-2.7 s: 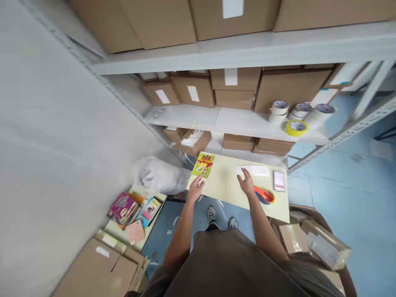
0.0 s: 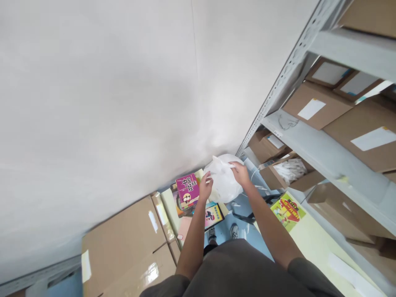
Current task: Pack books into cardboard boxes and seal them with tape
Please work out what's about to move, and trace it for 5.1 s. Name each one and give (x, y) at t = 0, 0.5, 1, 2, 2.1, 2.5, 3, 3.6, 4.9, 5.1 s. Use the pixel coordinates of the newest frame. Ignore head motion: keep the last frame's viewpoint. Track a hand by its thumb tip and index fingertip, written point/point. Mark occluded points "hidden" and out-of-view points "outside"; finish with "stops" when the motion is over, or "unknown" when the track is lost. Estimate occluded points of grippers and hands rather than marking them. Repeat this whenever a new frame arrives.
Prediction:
white foam wrapping sheet: (222, 175) (245, 178) (316, 233) (325, 266) (321, 260) (298, 247) (287, 242) (290, 243) (289, 239) (286, 236)
left hand: (213, 178)/(209, 171) (233, 178)/(223, 169) (286, 223)/(278, 217) (298, 230)/(292, 229) (291, 224)/(287, 226) (271, 211)/(268, 214) (268, 211)/(264, 211) (270, 240)/(272, 229) (274, 220)/(275, 211) (268, 207)/(267, 203)
right hand: (231, 167)/(227, 165) (268, 185)/(265, 181) (347, 266)/(347, 258) outside outside (318, 277)/(319, 277) (309, 283)/(309, 274) outside (289, 251)/(291, 240) (284, 242)/(287, 231)

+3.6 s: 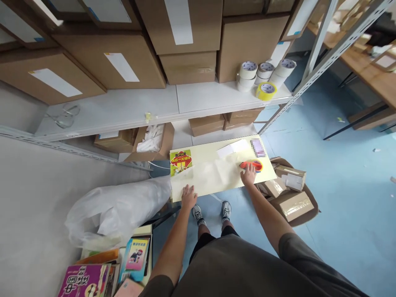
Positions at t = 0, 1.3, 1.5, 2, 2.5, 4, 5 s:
green and yellow book: (181, 163) (181, 163) (181, 163) (173, 169) (152, 183) (190, 176) (208, 171)
white foam wrapping sheet: (207, 177) (202, 178) (200, 178) (202, 179) (199, 178) (207, 174) (214, 170)
left hand: (197, 195)/(194, 186) (185, 182)/(182, 175) (176, 179)/(175, 177) (167, 181)/(167, 180) (148, 199)/(149, 196) (183, 185)/(182, 184) (203, 178)/(205, 173)
right hand: (242, 173)/(245, 165) (209, 184)/(206, 175) (202, 183)/(199, 174) (199, 185)/(195, 173) (199, 186)/(195, 177) (199, 187)/(196, 178) (211, 170)/(211, 172)

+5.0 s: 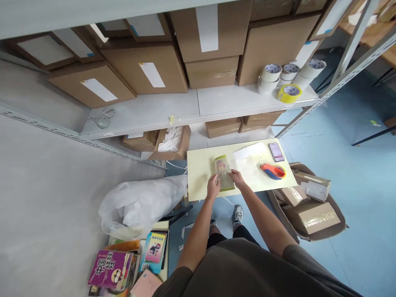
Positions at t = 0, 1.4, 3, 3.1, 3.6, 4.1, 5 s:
green and yellow book: (224, 172) (210, 177) (194, 163) (195, 163) (199, 165) stops
white foam wrapping sheet: (230, 172) (213, 174) (194, 162) (195, 161) (199, 163) stops
left hand: (219, 179)/(220, 174) (209, 182)/(207, 179) (191, 170)/(191, 165) (191, 171)/(190, 165) (192, 183)/(189, 175) (182, 252)/(172, 247) outside
right hand: (226, 172)/(226, 173) (213, 180)/(213, 175) (202, 163)/(203, 160) (203, 164)/(205, 160) (210, 170)/(208, 161) (194, 225)/(186, 212) outside

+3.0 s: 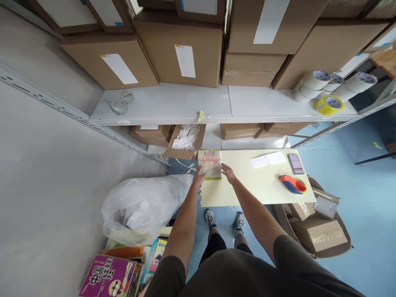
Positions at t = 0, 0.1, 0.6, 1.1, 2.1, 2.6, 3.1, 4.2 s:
brown cardboard box with white labels: hidden hidden hidden outside outside outside hidden (236, 278)
left hand: (205, 172)/(204, 166) (205, 173)/(204, 167) (212, 188)/(209, 178) (203, 270)/(190, 262) outside outside outside (189, 287)/(181, 257)
right hand: (220, 166)/(219, 163) (222, 167)/(222, 163) (234, 176)/(230, 166) (220, 239)/(209, 223) outside outside outside (273, 222)/(266, 209)

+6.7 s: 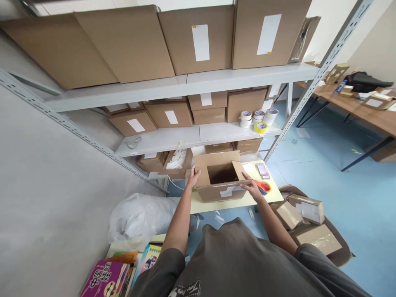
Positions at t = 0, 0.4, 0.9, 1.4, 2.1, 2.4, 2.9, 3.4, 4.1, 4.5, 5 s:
orange and blue tape dispenser: (264, 187) (264, 187) (264, 187) (264, 187) (264, 187) (264, 187) (262, 184) (255, 185) (264, 176) (241, 181) (241, 186)
brown cardboard box with white labels: (219, 177) (221, 182) (221, 181) (218, 181) (226, 192) (229, 190) (233, 188) (231, 188) (234, 188) (239, 191) (241, 195)
left hand: (201, 169)/(196, 164) (201, 172)/(198, 167) (203, 175)/(200, 172) (205, 176)/(196, 169) (212, 187)/(205, 179) unknown
right hand: (241, 185)/(242, 173) (240, 182)/(241, 177) (240, 183)/(246, 174) (240, 173)/(243, 176) (252, 191)/(255, 194) (250, 186)/(254, 188) (257, 181)/(257, 177) (260, 186)/(260, 184) (266, 180)/(267, 177) (247, 183)/(247, 183) (244, 189)/(245, 188)

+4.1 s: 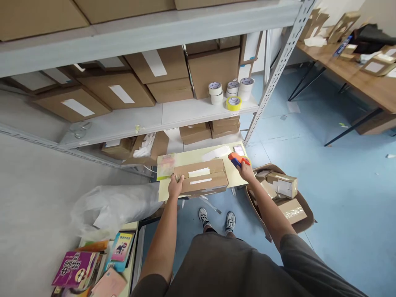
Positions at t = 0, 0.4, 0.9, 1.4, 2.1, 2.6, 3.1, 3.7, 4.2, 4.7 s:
orange and blue tape dispenser: (238, 161) (205, 172) (203, 178) (204, 178) (200, 176) (202, 175) (202, 173) (211, 171) (254, 167) (241, 171)
brown cardboard box with white labels: (200, 177) (204, 181) (201, 187) (201, 187) (201, 187) (201, 187) (201, 185) (204, 183) (207, 178) (209, 178)
left hand: (182, 176)/(176, 173) (188, 174)/(182, 172) (185, 176)/(178, 170) (189, 167)/(193, 170) unknown
right hand: (237, 166)/(240, 163) (206, 175)/(210, 174) (203, 182)/(208, 179) (203, 182)/(208, 179) (199, 179)/(209, 176) (199, 178)/(209, 175) (200, 178)/(209, 174) (208, 173)/(218, 170) (252, 167)/(262, 167) (235, 172)/(240, 170)

